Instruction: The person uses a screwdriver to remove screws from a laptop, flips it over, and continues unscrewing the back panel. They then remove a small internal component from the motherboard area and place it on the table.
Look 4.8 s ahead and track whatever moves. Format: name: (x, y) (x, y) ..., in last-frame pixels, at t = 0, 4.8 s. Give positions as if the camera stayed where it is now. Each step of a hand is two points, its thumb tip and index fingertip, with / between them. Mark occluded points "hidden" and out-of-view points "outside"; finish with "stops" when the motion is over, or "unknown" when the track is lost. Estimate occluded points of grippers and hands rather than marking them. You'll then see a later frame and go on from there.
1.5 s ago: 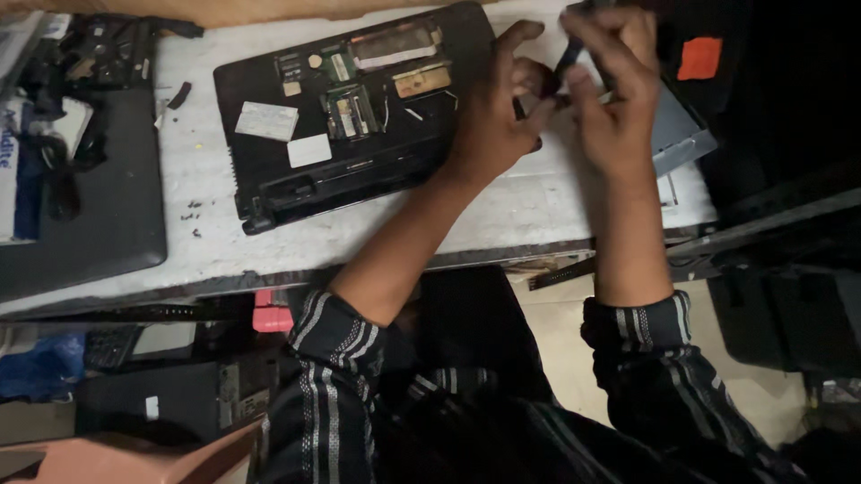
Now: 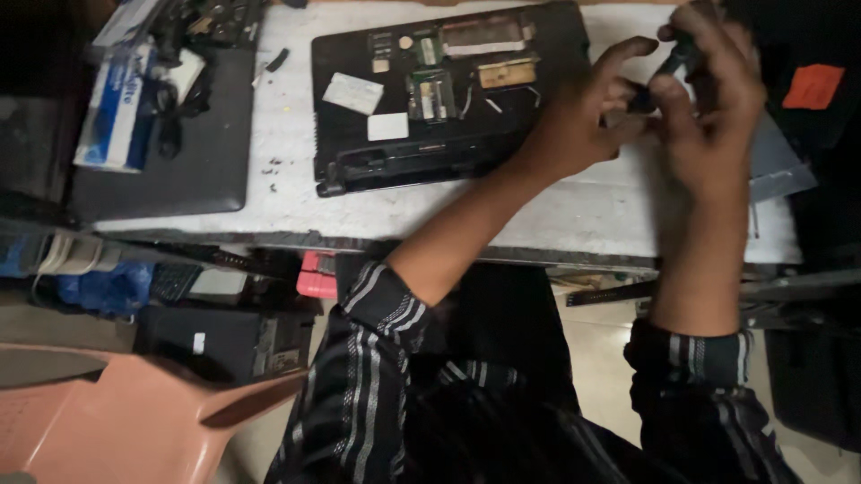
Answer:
left hand: (645, 126)/(648, 42) (496, 144)/(508, 117)

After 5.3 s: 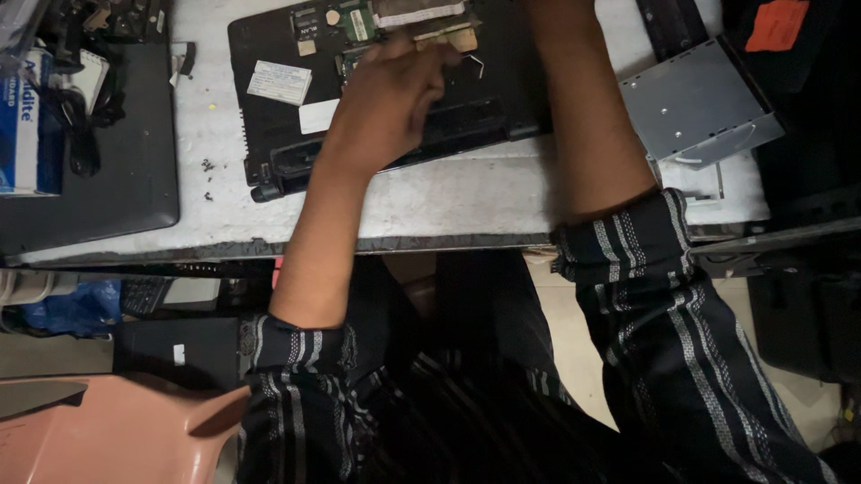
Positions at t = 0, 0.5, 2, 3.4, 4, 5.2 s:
dark green-handled screwdriver: hidden (448, 10) (446, 21) (438, 4) (435, 31) (453, 28)
left hand: (432, 92)/(455, 60) (413, 62)/(427, 44) (440, 69)/(430, 20) (443, 71)/(401, 2) (412, 59)/(390, 6) (430, 87)/(434, 78)

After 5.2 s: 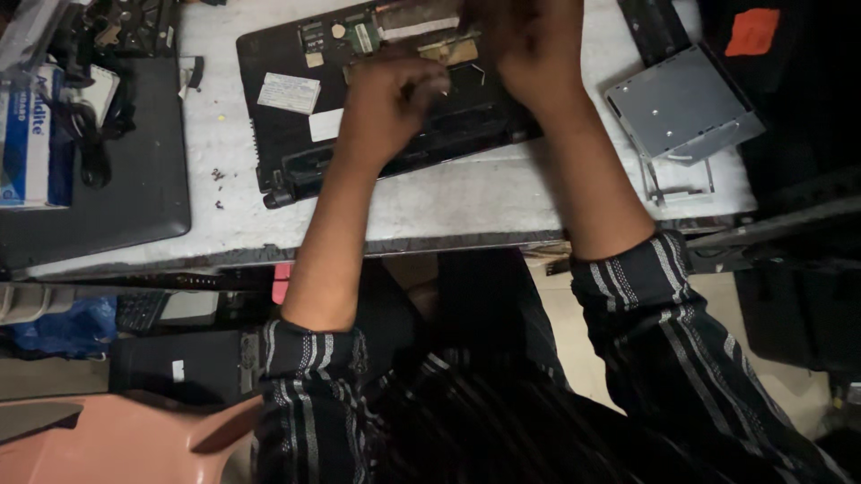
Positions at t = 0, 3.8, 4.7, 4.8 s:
dark green-handled screwdriver: (464, 24) hidden (326, 127) (327, 121)
left hand: (441, 81)/(445, 73) (337, 193)/(336, 154) (312, 167)/(329, 157) (318, 162)/(327, 148)
right hand: outside/(485, 5) (407, 60)/(384, 33) (325, 146)/(288, 95) (323, 144)/(291, 90)

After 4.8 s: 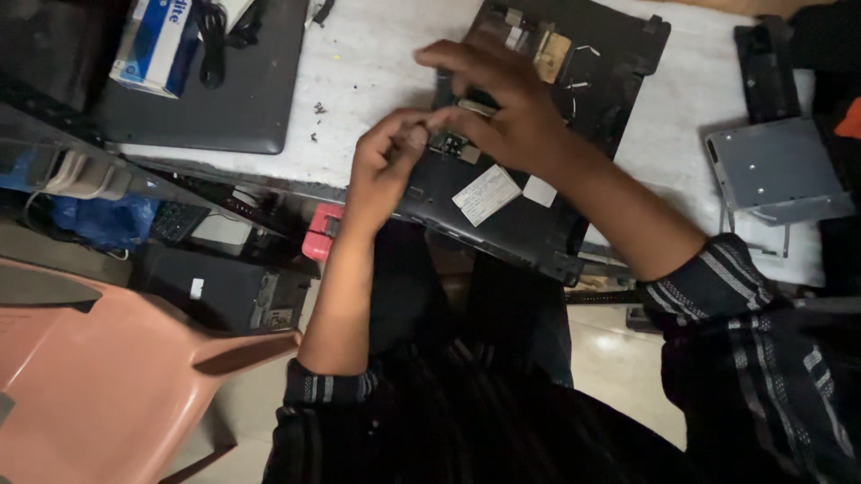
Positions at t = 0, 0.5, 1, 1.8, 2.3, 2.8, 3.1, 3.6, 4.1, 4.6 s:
dark green-handled screwdriver: (451, 94) (448, 100) (442, 109) (493, 56) (606, 65) (591, 44) (447, 183) (439, 158) (440, 128) (468, 157)
left hand: (423, 131)/(435, 120) (434, 132)/(445, 116) (439, 132)/(431, 82) (428, 124)/(423, 69) (401, 104)/(410, 101) (383, 113)/(391, 114) (377, 118)/(389, 121) (386, 117)/(397, 121) (381, 115)/(397, 122) (386, 123)/(398, 125)
right hand: (439, 115)/(430, 54) (450, 114)/(429, 59) (434, 133)/(412, 77) (482, 73)/(479, 39) (602, 89)/(620, 64) (569, 76)/(573, 48) (439, 207)/(427, 181) (427, 184)/(412, 161) (433, 143)/(412, 102) (425, 185)/(414, 133)

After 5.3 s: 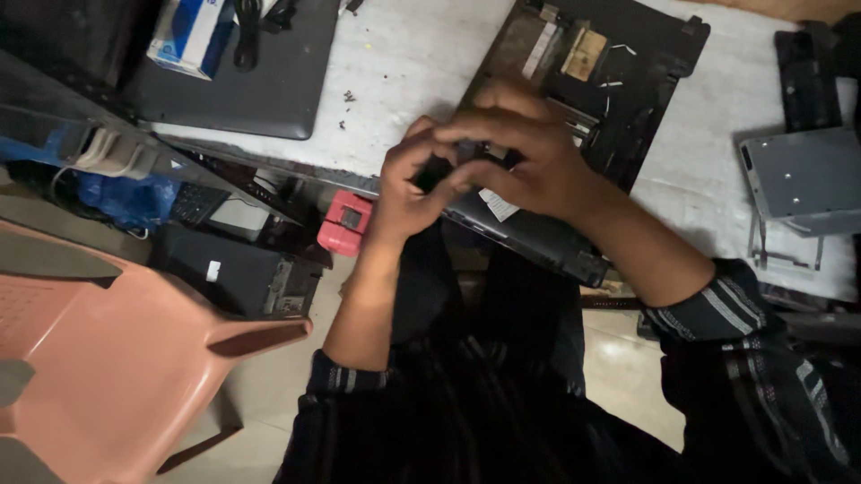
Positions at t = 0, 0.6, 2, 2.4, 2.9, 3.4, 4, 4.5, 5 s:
dark green-handled screwdriver: (464, 152) (453, 156) (487, 59) (472, 80) (470, 81) (440, 129) (408, 138) (423, 143) (408, 156)
left hand: (462, 178)/(457, 156) (465, 189)/(459, 172) (350, 131)/(347, 118) (403, 190)/(403, 181) (417, 194)/(415, 181) (413, 192)/(411, 155) (410, 196)/(407, 163) (397, 167)/(395, 152) (407, 162)/(413, 149)
right hand: (454, 184)/(442, 130) (454, 173)/(430, 123) (472, 68)/(490, 10) (455, 94)/(468, 42) (451, 91)/(466, 40) (420, 147)/(440, 86) (410, 165)/(406, 110) (408, 177)/(412, 115) (419, 166)/(396, 135)

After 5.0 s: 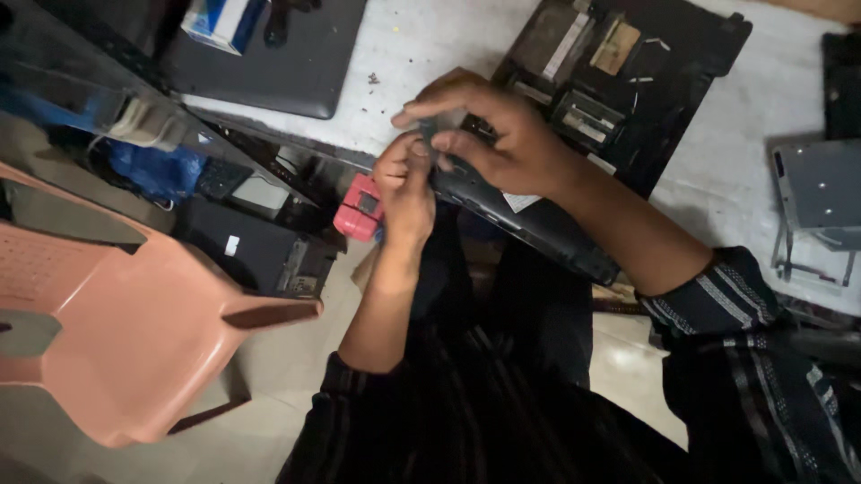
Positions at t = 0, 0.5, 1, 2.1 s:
dark green-handled screwdriver: (428, 136) (426, 145) (429, 152) (625, 58)
left hand: (427, 146)/(434, 134) (423, 161)/(412, 112) (425, 163)/(410, 110) (439, 158)/(439, 156)
right hand: (438, 147)/(417, 114) (440, 173)/(421, 140) (423, 166)/(412, 139) (588, 43)/outside

